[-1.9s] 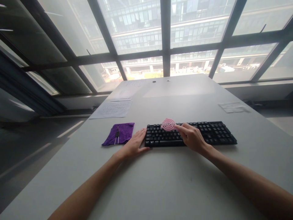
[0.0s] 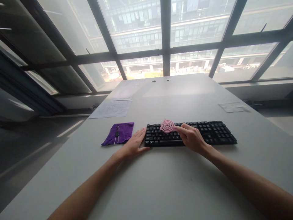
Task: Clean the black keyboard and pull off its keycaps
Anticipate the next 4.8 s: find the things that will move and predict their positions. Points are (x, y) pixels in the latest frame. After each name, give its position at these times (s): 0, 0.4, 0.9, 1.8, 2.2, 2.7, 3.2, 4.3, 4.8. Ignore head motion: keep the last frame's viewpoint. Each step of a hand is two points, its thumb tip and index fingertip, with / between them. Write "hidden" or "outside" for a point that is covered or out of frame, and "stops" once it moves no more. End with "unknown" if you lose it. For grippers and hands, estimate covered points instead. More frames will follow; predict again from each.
pink spiral brush: (168, 126) (167, 129) (164, 133) (164, 136) (168, 128) (172, 131) (173, 133) (175, 129) (175, 126)
right hand: (179, 131)/(173, 128) (179, 132)/(172, 130) (177, 135)/(171, 134) (177, 138)/(170, 137) (181, 133)/(174, 131) (185, 137)/(178, 134) (186, 139)/(179, 135) (187, 135)/(181, 131) (186, 133)/(181, 129)

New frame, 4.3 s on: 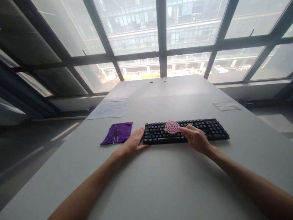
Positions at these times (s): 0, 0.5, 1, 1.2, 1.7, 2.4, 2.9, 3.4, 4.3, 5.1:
pink spiral brush: (173, 127) (173, 124) (175, 121) (172, 122) (175, 121) (177, 120) (175, 124) (172, 127) (173, 131) (175, 133)
right hand: (184, 132)/(178, 129) (182, 130)/(178, 127) (183, 126)/(179, 123) (181, 127)/(178, 124) (184, 127)/(180, 124) (187, 126)/(182, 123) (185, 128)/(180, 125) (183, 132)/(177, 129) (186, 133)/(180, 131) (188, 133)/(181, 132)

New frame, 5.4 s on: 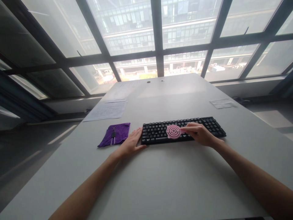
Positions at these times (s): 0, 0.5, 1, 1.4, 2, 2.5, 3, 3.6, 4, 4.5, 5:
pink spiral brush: (174, 131) (177, 126) (176, 125) (176, 123) (179, 120) (181, 121) (185, 119) (188, 116) (185, 120) (183, 124) (184, 122)
right hand: (186, 131)/(180, 130) (189, 127)/(183, 126) (188, 126)/(182, 125) (188, 125)/(182, 123) (188, 123)/(183, 121) (192, 122)/(186, 121) (195, 120)/(191, 119) (199, 118)/(195, 116) (196, 120)/(192, 119) (193, 123)/(189, 122) (194, 123)/(189, 121)

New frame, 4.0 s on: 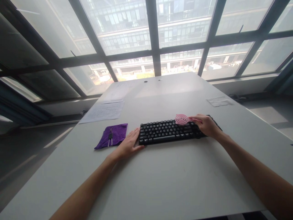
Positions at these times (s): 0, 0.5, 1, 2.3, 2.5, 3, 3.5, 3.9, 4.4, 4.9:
pink spiral brush: (183, 119) (180, 123) (181, 121) (183, 125) (183, 128) (185, 127) (188, 127) (191, 118) (190, 121) (195, 116)
right hand: (194, 119)/(189, 118) (191, 122)/(186, 121) (191, 122)/(186, 120) (192, 123)/(187, 123) (193, 125)/(188, 125) (195, 125)/(190, 124) (198, 124)/(194, 123) (200, 119)/(197, 117) (200, 120)/(196, 119) (205, 117)/(201, 115)

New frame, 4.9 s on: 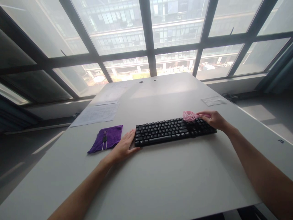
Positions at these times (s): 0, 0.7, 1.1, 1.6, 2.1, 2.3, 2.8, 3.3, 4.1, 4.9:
pink spiral brush: (190, 116) (194, 116) (194, 116) (195, 119) (200, 127) (201, 126) (208, 117) (207, 118) (212, 121) (197, 128)
left hand: (140, 147)/(137, 130) (140, 147)/(137, 130) (140, 147)/(137, 130) (140, 147)/(137, 129) (140, 147)/(137, 129) (139, 147)/(137, 130) (139, 147)/(136, 129) (139, 147)/(137, 129) (147, 148)/(152, 135) (193, 135)/(197, 125)
right hand: (199, 117)/(196, 115) (202, 117)/(199, 115) (203, 117)/(200, 115) (206, 120)/(202, 118) (211, 127)/(206, 125) (212, 127)/(207, 125) (217, 121)/(213, 118) (218, 121)/(214, 118) (224, 123)/(220, 121) (209, 128)/(203, 126)

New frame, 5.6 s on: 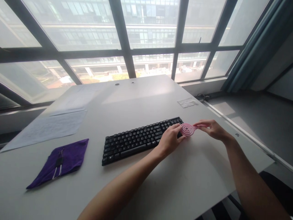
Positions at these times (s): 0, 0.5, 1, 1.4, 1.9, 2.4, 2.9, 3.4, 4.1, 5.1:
pink spiral brush: (188, 129) (186, 130) (182, 128) (167, 134) (174, 131) (179, 126) (183, 126) (161, 126) (153, 133) (133, 143)
left hand: (186, 138)/(186, 127) (184, 137)/(186, 133) (177, 135)/(182, 130) (160, 143)/(166, 138) (167, 139)/(173, 134) (173, 133)/(179, 129) (179, 132)/(182, 130) (158, 136)/(162, 127) (150, 147)/(153, 134) (129, 162)/(134, 146)
right hand: (196, 128)/(193, 127) (195, 129)/(191, 127) (190, 128)/(187, 126) (176, 134)/(173, 132) (183, 131)/(180, 129) (187, 128)/(185, 126) (190, 127)/(188, 126) (169, 130)/(165, 127) (161, 138)/(156, 136) (144, 148)/(137, 146)

